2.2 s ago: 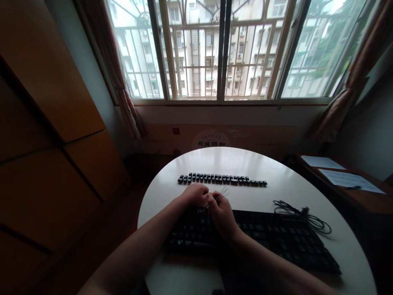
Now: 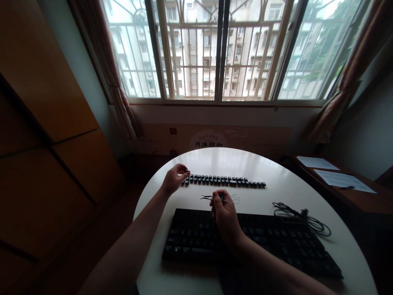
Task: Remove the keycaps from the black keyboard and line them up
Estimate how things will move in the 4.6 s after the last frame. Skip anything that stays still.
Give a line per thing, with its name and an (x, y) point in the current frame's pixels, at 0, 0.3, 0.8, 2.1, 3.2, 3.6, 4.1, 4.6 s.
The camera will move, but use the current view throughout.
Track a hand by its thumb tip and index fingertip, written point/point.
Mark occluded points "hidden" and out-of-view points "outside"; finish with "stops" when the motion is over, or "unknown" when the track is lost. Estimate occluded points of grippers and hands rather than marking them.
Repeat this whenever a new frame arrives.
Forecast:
wire keycap puller: (219, 198) (218, 199) (218, 200) (217, 201) (215, 206) (216, 206) (216, 207) (214, 209)
black keycap: (187, 172) (189, 181) (190, 185) (189, 183) (191, 185) stops
left hand: (191, 174)/(187, 171) (192, 184)/(193, 181) (193, 188)/(195, 185) (190, 185)/(193, 182) (208, 202)/(209, 203) (208, 207)/(207, 210) stops
right hand: (214, 192)/(214, 198) (214, 193)/(214, 200) (212, 193)/(213, 200) (211, 195)/(211, 202) (208, 203)/(207, 212) (207, 206)/(212, 215) (207, 206)/(212, 216) (206, 209)/(206, 217)

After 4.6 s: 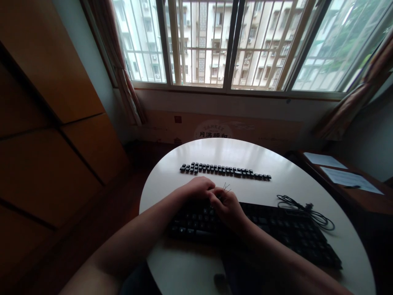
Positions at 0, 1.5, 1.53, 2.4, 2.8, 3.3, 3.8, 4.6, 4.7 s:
wire keycap puller: (219, 196) (217, 199) (221, 196) (228, 187) (228, 189) stops
black keycap: hidden (209, 204) (209, 204) (214, 194) (212, 194) (210, 182) (196, 162) (201, 174) (201, 175)
left hand: (213, 194)/(209, 196) (216, 191)/(207, 195) (215, 192)/(208, 195) (215, 198)/(217, 194) (213, 200)/(216, 196) (210, 186)/(212, 182) (198, 163)/(199, 162) (201, 178)/(203, 175) (201, 177)/(202, 174)
right hand: (210, 195)/(210, 203) (211, 196)/(214, 205) (212, 194)/(215, 202) (223, 179)/(224, 190) (222, 181)/(224, 192) (223, 181)/(226, 192) (222, 182)/(225, 193) stops

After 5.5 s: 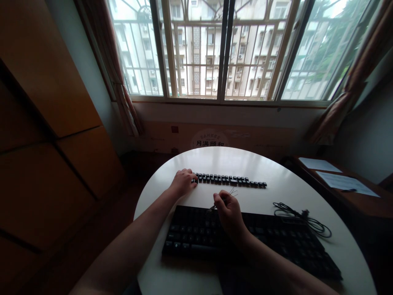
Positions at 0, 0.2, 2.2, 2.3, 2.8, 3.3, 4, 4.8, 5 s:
wire keycap puller: (222, 201) (222, 201) (215, 201) (218, 204) (224, 208) (221, 209) (223, 214) (230, 206) (234, 204)
left hand: (196, 183)/(197, 181) (196, 183)/(197, 180) (210, 207)/(208, 207) (210, 209)/(208, 208) (213, 207)/(208, 207) (212, 208)/(207, 208) (214, 209)/(207, 208) (215, 207)/(207, 208) (220, 197)/(212, 206)
right hand: (215, 194)/(218, 205) (215, 195)/(218, 206) (205, 205)/(208, 211) (208, 207)/(211, 215) (214, 205)/(218, 215) (212, 209)/(214, 218) (213, 214)/(219, 224) (221, 204)/(225, 215) (226, 199)/(228, 210)

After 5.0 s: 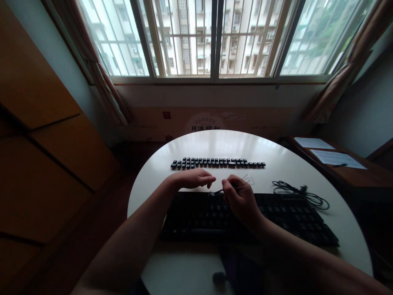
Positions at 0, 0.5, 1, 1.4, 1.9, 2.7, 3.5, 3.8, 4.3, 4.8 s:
wire keycap puller: (233, 186) (236, 184) (247, 175) (245, 177) (244, 178) (244, 178) (244, 178) (243, 177) (229, 184) (223, 185)
black keycap: (212, 195) (222, 189) (194, 148) (197, 166) (196, 166) (195, 165) (199, 166) stops
left hand: (217, 180)/(209, 189) (220, 193)/(223, 190) (195, 152)/(195, 148) (200, 170)/(202, 168) (198, 170)/(200, 167) (196, 167)/(198, 164) (193, 155)/(191, 159) (189, 146)/(183, 157) (190, 146)/(182, 159) (210, 177)/(195, 178)
right hand: (223, 181)/(226, 192) (224, 181)/(229, 190) (237, 170)/(241, 181) (235, 173)/(240, 185) (234, 174)/(239, 185) (234, 173)/(239, 185) (234, 174)/(240, 185) (232, 173)/(239, 185) (222, 193)/(224, 195) (216, 190)/(219, 194)

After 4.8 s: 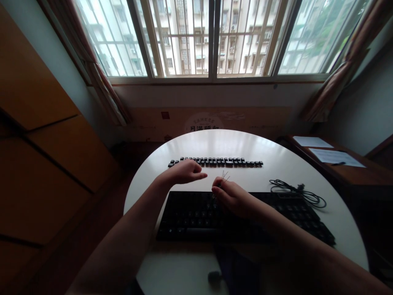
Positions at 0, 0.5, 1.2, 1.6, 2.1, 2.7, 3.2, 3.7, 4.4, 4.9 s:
wire keycap puller: (219, 185) (218, 188) (215, 193) (213, 195) (221, 190) (225, 181) (226, 180) (225, 181) (225, 183) (224, 184)
black keycap: hidden hidden hidden hidden (209, 199) (215, 189) (214, 185) (212, 183) (200, 161) (200, 169)
left hand: (207, 176)/(191, 178) (205, 198)/(195, 190) (204, 198)/(195, 190) (205, 198)/(195, 190) (204, 198)/(197, 191) (213, 189)/(215, 183) (216, 191)/(220, 187) (213, 189)/(215, 186) (198, 166)/(201, 161) (199, 172)/(203, 170)
right hand: (212, 190)/(215, 194) (211, 193)/(214, 198) (210, 202)/(211, 203) (207, 207)/(208, 206) (213, 193)/(216, 195) (217, 182)/(219, 185) (219, 183)/(220, 185) (218, 183)/(220, 185) stops

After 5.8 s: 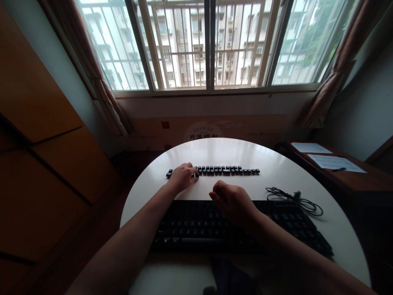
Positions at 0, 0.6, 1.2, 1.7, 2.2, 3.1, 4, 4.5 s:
wire keycap puller: (220, 194) (220, 194) (220, 194) (223, 187) (219, 192) (214, 198) (214, 201) (217, 199)
left hand: (196, 178)/(197, 175) (196, 176)/(197, 177) (196, 175)/(196, 174) (194, 169)/(191, 174) (207, 197)/(190, 195) (205, 201)/(191, 198) stops
right hand: (211, 195)/(215, 197) (211, 195)/(216, 197) (211, 195)/(217, 197) (216, 190)/(219, 193) (211, 199)/(215, 203) (209, 207)/(211, 209) (208, 209)/(211, 212) (211, 203)/(216, 209)

